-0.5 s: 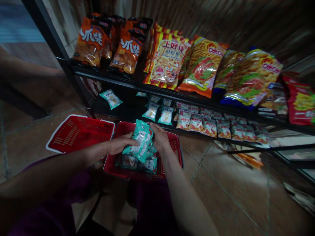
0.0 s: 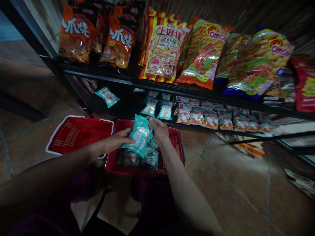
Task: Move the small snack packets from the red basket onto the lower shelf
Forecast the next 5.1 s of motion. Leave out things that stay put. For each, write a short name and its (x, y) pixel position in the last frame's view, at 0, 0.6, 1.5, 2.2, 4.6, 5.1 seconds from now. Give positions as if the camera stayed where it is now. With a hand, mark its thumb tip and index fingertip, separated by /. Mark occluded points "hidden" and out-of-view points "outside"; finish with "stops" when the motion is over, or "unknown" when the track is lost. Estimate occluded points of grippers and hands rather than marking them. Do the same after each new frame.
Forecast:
small teal and white snack packet: (140, 136) (134, 132) (129, 117) (130, 118) (127, 120) (127, 119)
left hand: (137, 141)/(140, 131) (130, 118)/(129, 120) (122, 108)/(118, 111) (121, 109)/(124, 111) (123, 111)/(123, 114) (127, 114)/(123, 117)
right hand: (149, 118)/(147, 118) (144, 118)/(142, 114) (136, 125)/(141, 128) (136, 126)/(143, 129) (136, 126)/(137, 129) (128, 132)/(130, 119)

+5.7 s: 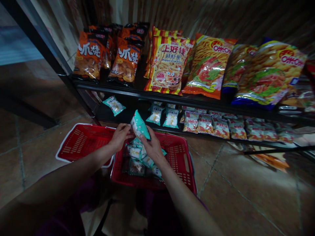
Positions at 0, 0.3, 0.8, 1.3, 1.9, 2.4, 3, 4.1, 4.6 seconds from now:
small teal and white snack packet: (140, 127) (140, 126) (139, 130) (137, 127) (137, 128) (138, 128) (138, 126) (130, 130) (134, 140)
left hand: (132, 125)/(129, 126) (133, 125)/(130, 125) (127, 120)/(128, 123) (124, 122)/(123, 122) (126, 127)/(126, 125) (126, 127)/(126, 125) (125, 119)/(124, 120) (123, 116)/(122, 118) (130, 122)/(130, 125)
right hand: (141, 135)/(144, 125) (142, 134)/(145, 125) (146, 130)/(143, 130) (142, 135)/(146, 136) (141, 137)/(145, 136) (144, 135)/(146, 135) (150, 130)/(152, 133) (138, 143)/(143, 144) (144, 132)/(142, 129)

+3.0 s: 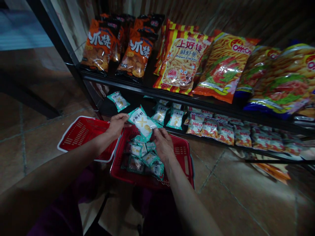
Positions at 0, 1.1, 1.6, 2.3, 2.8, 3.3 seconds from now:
small teal and white snack packet: (143, 123) (135, 127) (138, 138) (148, 134) stops
left hand: (130, 116)/(129, 116) (129, 112)/(127, 114) (135, 119)/(134, 122) (144, 133)/(144, 130) (141, 133)/(141, 128) (147, 141)/(145, 134)
right hand: (155, 129)/(157, 132) (142, 141)/(146, 142) (149, 131)/(147, 127) (156, 128)/(157, 129) (155, 127)/(154, 129) (151, 129)/(151, 129)

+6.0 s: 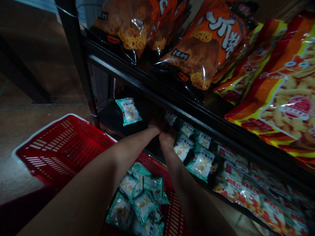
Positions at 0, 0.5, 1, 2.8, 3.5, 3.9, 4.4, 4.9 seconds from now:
small teal and white snack packet: (140, 172) (140, 172) (140, 172) (140, 181) (177, 220) (162, 219) (162, 191) (163, 198)

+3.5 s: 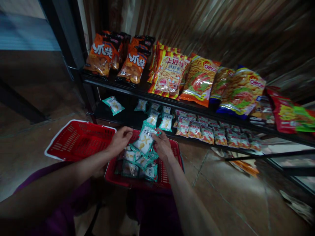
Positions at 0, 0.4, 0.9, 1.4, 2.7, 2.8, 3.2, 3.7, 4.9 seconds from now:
small teal and white snack packet: (146, 138) (139, 139) (137, 129) (137, 130) (133, 133) (133, 132) (132, 130) (132, 129) (135, 128)
left hand: (132, 134)/(133, 133) (138, 125)/(135, 126) (131, 118)/(128, 120) (129, 119)/(127, 120) (126, 120)/(125, 120) (124, 119)/(123, 119) (124, 118)/(122, 119) unknown
right hand: (151, 133)/(156, 129) (143, 133)/(146, 126) (139, 137)/(139, 129) (139, 138)/(139, 130) (139, 138)/(139, 130) (141, 136)/(141, 131) (143, 133)/(145, 134) (145, 131)/(149, 135) (141, 133)/(144, 137)

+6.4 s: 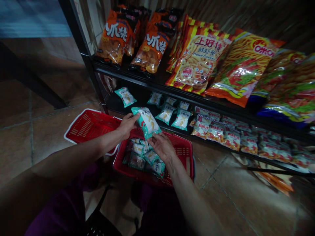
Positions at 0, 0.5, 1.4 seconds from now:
small teal and white snack packet: (147, 122) (147, 122) (141, 127)
right hand: (152, 134)/(158, 136) (152, 134)/(155, 130) (143, 142)/(137, 141)

